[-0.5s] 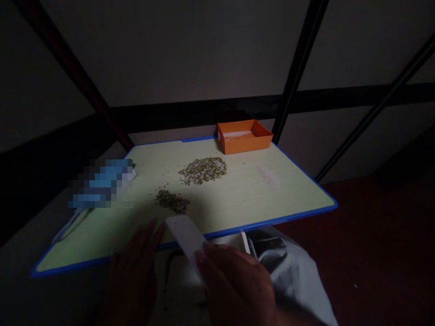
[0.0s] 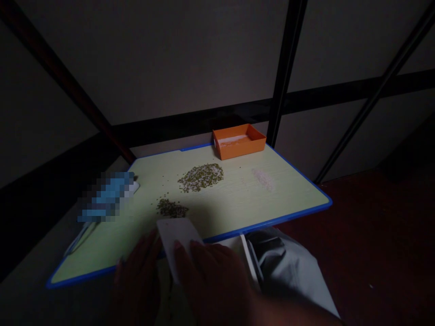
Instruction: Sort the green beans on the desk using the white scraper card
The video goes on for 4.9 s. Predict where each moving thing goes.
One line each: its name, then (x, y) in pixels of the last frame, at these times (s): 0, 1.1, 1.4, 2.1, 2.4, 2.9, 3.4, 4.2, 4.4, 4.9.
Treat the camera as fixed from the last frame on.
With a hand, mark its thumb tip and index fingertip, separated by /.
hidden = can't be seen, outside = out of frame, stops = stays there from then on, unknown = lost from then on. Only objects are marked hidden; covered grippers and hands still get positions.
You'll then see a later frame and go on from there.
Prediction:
white scraper card: (178, 243) (243, 178) (227, 183) (261, 173) (253, 182) (227, 197) (208, 212) (211, 207) (214, 206) (217, 205)
right hand: (180, 266)/(175, 247) (249, 196)/(241, 180) (233, 199)/(226, 184) (270, 184)/(260, 177) (262, 189)/(256, 189) (240, 190)/(238, 187) (218, 199)/(215, 192) (223, 195)/(220, 192) (225, 195)/(222, 192) (228, 192)/(229, 195)

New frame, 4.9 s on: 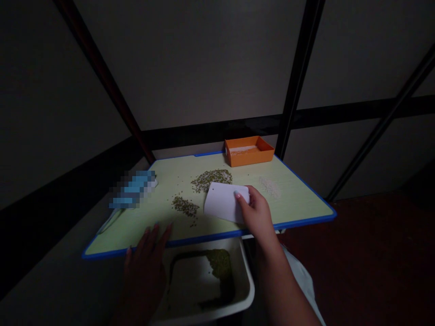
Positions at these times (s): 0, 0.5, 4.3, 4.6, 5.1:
white scraper card: (226, 203) (208, 205) (297, 179) (269, 187) (228, 206)
left hand: (151, 259)/(168, 229) (151, 257)/(166, 230) (162, 257)/(164, 230) (165, 254)/(169, 229) (167, 255)/(169, 228)
right hand: (237, 192)/(238, 195) (214, 220)/(205, 199) (304, 183)/(300, 177) (277, 186)/(276, 183) (235, 196)/(237, 195)

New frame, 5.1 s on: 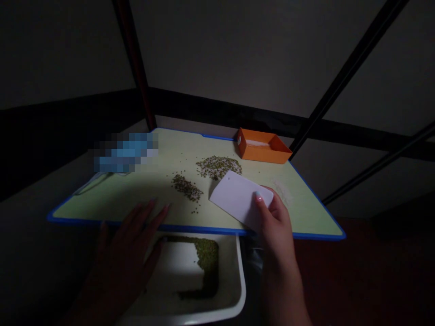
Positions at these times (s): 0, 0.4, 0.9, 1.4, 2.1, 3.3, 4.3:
white scraper card: (241, 200) (240, 204) (234, 206) (230, 205) (239, 201) (233, 200) (230, 202)
left hand: (157, 237)/(165, 208) (153, 242)/(162, 212) (152, 243)/(161, 212) (149, 243)/(159, 213) (147, 243)/(156, 213) (152, 241)/(159, 210) (149, 239)/(157, 211)
right hand: (255, 191)/(252, 190) (251, 198)/(250, 195) (248, 203)/(248, 198) (245, 201)/(244, 198) (253, 191)/(248, 196) (247, 192)/(242, 194) (243, 195)/(239, 197)

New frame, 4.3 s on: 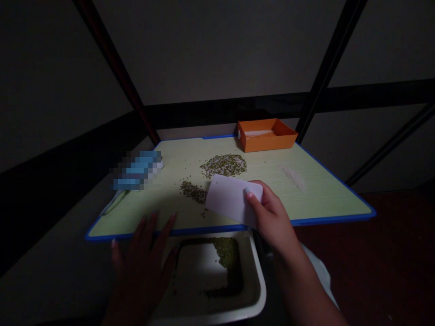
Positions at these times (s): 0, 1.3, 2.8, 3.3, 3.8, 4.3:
white scraper card: (234, 199) (226, 198) (227, 201) (248, 199) (179, 238) (181, 224)
left hand: (169, 245)/(171, 219) (169, 244)/(173, 218) (169, 245)/(172, 218) (167, 244)/(172, 219) (161, 248)/(171, 226) (163, 249)/(161, 220)
right hand: (245, 190)/(243, 193) (238, 192)/(235, 186) (241, 193)/(236, 185) (261, 200)/(255, 206) (191, 258)/(179, 255) (204, 242)/(179, 227)

